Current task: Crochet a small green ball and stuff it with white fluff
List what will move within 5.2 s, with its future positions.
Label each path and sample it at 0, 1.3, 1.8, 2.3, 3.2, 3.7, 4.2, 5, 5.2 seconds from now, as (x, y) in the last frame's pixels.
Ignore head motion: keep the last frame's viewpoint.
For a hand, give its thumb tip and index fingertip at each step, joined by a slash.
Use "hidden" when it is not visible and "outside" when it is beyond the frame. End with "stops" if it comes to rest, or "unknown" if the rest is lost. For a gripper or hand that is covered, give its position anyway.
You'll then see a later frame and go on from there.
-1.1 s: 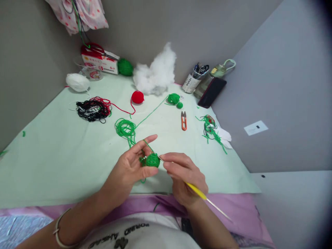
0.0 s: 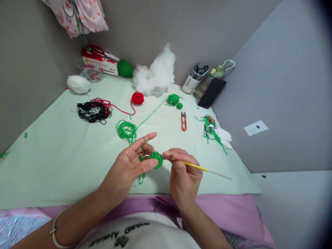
small green crocheted ball: (156, 160) (152, 160) (152, 160) (153, 158) (147, 161) (145, 156) (149, 161) (147, 157) (147, 158)
yellow-handled crochet hook: (194, 166) (189, 157) (189, 149) (189, 153) (180, 163) (184, 159) (181, 165) (191, 157) (191, 158)
left hand: (161, 158)/(156, 134) (156, 157)/(160, 140) (154, 155)/(163, 143) (157, 160)/(158, 140) (163, 166)/(159, 138) (145, 154)/(156, 140) (155, 165)/(158, 140) (154, 161)/(155, 140) (154, 161)/(155, 143)
right hand: (175, 160)/(173, 158) (173, 154)/(168, 153) (179, 149)/(173, 151) (172, 152)/(165, 151) (159, 162)/(155, 158) (167, 157)/(162, 152) (160, 162)/(156, 157) (176, 155)/(167, 154) (174, 157)/(165, 156)

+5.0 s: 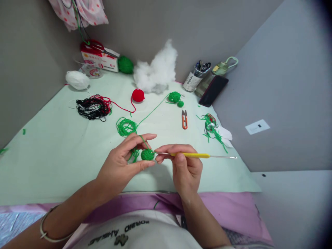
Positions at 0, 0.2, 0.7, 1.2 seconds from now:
yellow-handled crochet hook: (194, 155) (194, 156) (198, 162) (198, 163)

